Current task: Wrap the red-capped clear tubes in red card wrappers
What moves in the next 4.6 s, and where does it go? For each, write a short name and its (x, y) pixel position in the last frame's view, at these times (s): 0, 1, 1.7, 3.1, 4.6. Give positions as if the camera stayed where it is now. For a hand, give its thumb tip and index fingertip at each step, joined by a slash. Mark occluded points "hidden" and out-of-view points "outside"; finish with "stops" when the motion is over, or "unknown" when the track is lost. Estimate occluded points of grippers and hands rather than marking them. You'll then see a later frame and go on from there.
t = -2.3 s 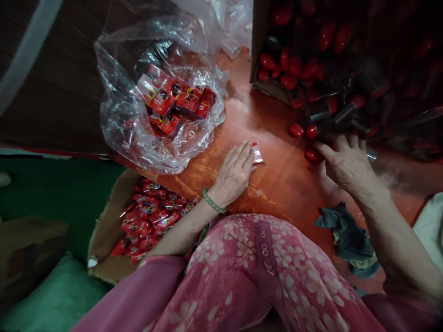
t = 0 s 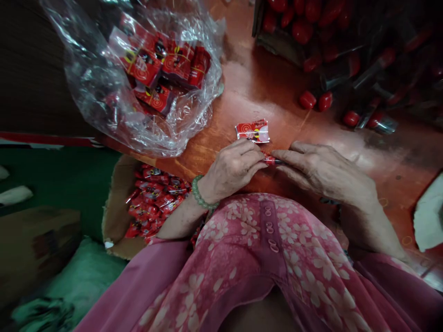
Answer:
red-capped clear tube: (276, 161) (274, 160) (273, 162) (254, 160) (265, 156)
red card wrapper: (267, 161) (265, 169) (245, 179) (216, 175) (256, 162)
left hand: (268, 165)/(263, 163) (267, 173)/(269, 165) (274, 168)/(280, 162) (247, 164)/(253, 149) (265, 152)/(274, 155)
right hand: (278, 169)/(271, 159) (283, 160)/(274, 149) (276, 180)/(274, 166) (256, 178)/(250, 162) (264, 169)/(269, 154)

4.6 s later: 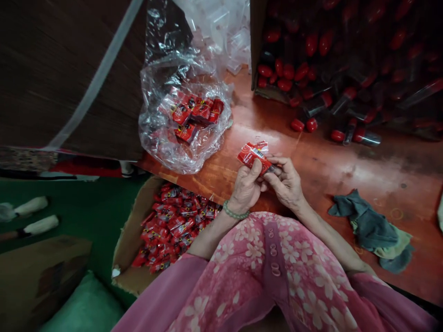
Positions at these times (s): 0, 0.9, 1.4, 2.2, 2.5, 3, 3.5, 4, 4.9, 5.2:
red-capped clear tube: (267, 166) (247, 175) (158, 230) hidden hidden hidden hidden hidden hidden hidden
red card wrapper: (255, 159) (245, 173) (158, 230) hidden hidden hidden hidden hidden hidden hidden
red-capped clear tube: (297, 125) (297, 125) (297, 125) (297, 125) (291, 121) (295, 135) (278, 152) (270, 163) (272, 165) (276, 163)
red card wrapper: hidden hidden (258, 151) (258, 151) (263, 152) (260, 152) (262, 159) (265, 166) (263, 169) (256, 160)
left hand: (264, 158)/(274, 165) (256, 176)/(267, 178) (178, 221)/(168, 207) (262, 153)/(259, 157) (265, 158)/(263, 157) (258, 153)/(255, 157) (263, 163)/(258, 161) (265, 169)/(263, 169) (266, 169)/(267, 171) (258, 162)/(264, 160)
right hand: (265, 175)/(270, 164) (256, 193)/(260, 179) (267, 159)/(263, 153) (302, 131)/(290, 125) (297, 124)/(292, 116) (301, 129)/(291, 131) (282, 157)/(272, 155) (273, 170)/(265, 164) (269, 174)/(262, 165) (273, 165)/(271, 159)

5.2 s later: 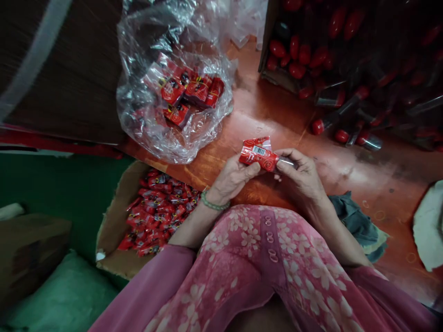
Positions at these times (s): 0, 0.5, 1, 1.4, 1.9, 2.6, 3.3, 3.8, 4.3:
red-capped clear tube: (280, 163) (268, 157) (265, 152) (264, 150) (263, 147) (262, 142) (259, 143) (256, 154) hidden
red card wrapper: (258, 157) (249, 140) (245, 135) (244, 133) (245, 134) (254, 138) (261, 144) (261, 152) hidden
left hand: (262, 161)/(266, 157) (264, 149)/(268, 153) (256, 143)/(271, 146) (260, 140)/(268, 145) (261, 140)/(270, 143) (264, 140)/(266, 150) (266, 150)/(275, 157) (270, 163)/(275, 169) unknown
right hand: (275, 164)/(272, 156) (272, 166)/(268, 157) (265, 162)/(267, 153) (262, 159)/(265, 152) (261, 156)/(263, 152) (258, 154)/(271, 141) (268, 163)/(280, 151) (266, 176)/(279, 162) (268, 160)/(266, 145)

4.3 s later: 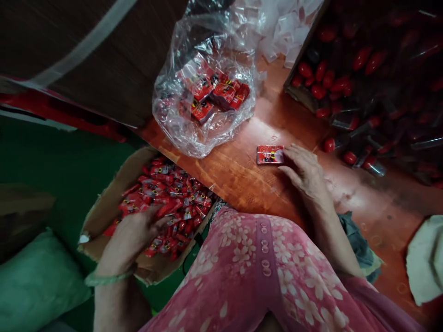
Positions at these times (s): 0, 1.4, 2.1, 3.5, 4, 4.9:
red-capped clear tube: (334, 144) (326, 138) (297, 164) (292, 174) (285, 184) (297, 169)
red card wrapper: (270, 155) (277, 152) (273, 168) (275, 175) (277, 185) (272, 171)
right hand: (279, 168)/(279, 154) (323, 145)/(324, 130) (300, 173)/(286, 161) (292, 181)/(280, 172) (286, 187)/(275, 188) (279, 170)/(289, 167)

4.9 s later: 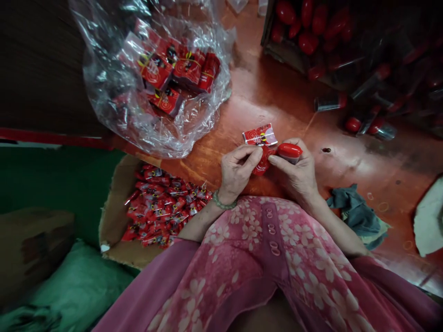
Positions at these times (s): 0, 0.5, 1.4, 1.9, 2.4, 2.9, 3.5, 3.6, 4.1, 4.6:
red-capped clear tube: (289, 153) (288, 156) (309, 167) (296, 182) (295, 182) (291, 183) (290, 194) (291, 192) (295, 175) (294, 171)
red card wrapper: (262, 160) (258, 166) (277, 171) (281, 181) (276, 179) (277, 181) (273, 187) (274, 185) (271, 154) (282, 151)
left hand: (260, 150)/(262, 157) (259, 154)/(262, 154) (280, 178)/(273, 176) (281, 186)/(278, 184) (287, 185)/(281, 179) (289, 189)/(283, 185) (284, 195)/(279, 192) (284, 194)/(280, 190) (285, 174)/(284, 170) (300, 171)/(290, 166)
right hand: (269, 158)/(281, 151) (266, 162)/(281, 153) (306, 176)/(292, 161) (289, 191)/(272, 181) (285, 192)/(285, 184) (281, 196)/(287, 183) (285, 201)/(280, 193) (283, 199)/(282, 191) (292, 183)/(289, 165) (298, 181)/(292, 170)

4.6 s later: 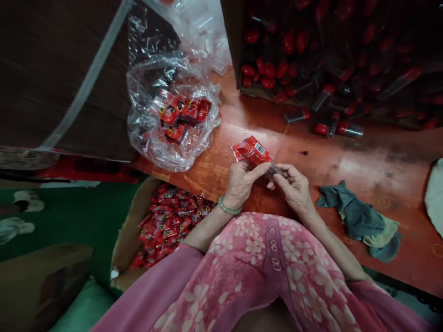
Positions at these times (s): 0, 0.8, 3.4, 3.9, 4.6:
red card wrapper: (255, 152) (270, 157) hidden hidden hidden
red-capped clear tube: (297, 115) (297, 115) (297, 115) (295, 112) (287, 139)
left hand: (269, 165)/(267, 165) (282, 168)/(280, 175) (248, 155)/(251, 154) (245, 152)/(248, 149) (246, 153)/(248, 157)
right hand: (273, 175)/(272, 169) (282, 175)/(281, 170) (406, 138)/(397, 133) (296, 122)/(284, 115) (288, 142)/(286, 142)

